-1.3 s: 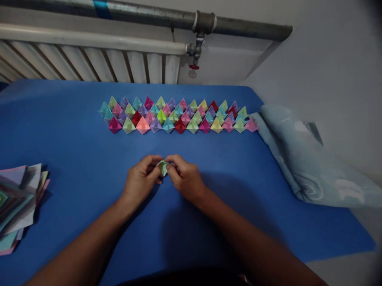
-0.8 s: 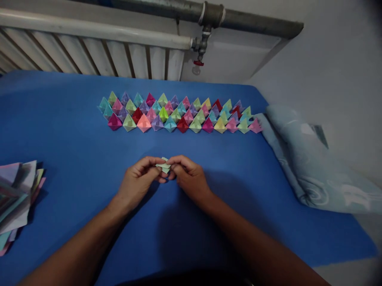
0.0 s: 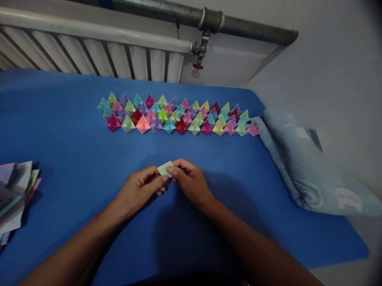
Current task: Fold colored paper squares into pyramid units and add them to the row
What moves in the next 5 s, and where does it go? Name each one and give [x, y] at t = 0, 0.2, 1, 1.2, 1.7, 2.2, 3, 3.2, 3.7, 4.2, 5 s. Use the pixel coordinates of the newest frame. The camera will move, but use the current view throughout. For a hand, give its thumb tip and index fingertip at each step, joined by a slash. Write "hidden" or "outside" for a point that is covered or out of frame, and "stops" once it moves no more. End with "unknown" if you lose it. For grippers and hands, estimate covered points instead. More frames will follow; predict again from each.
light green folded paper: [165, 169] [167, 175] [167, 200] [158, 220] [159, 221] [158, 220] [158, 218] stops
left hand: [169, 177]/[166, 179] [170, 180]/[163, 190] [170, 201]/[161, 205] [160, 225]/[150, 231] [155, 223]/[160, 223] [154, 233]/[160, 224] [152, 222]/[153, 218] [153, 220]/[151, 219] [152, 216]/[150, 218] [152, 215]/[149, 219] [150, 212]/[143, 217]
right hand: [168, 168]/[167, 172] [169, 168]/[169, 175] [168, 201]/[168, 186] [163, 218]/[161, 208] [164, 217]/[160, 216] [164, 226]/[158, 222] [165, 217]/[162, 215] [164, 215]/[163, 214] [165, 214]/[166, 214] [164, 209]/[166, 212] [161, 209]/[169, 214]

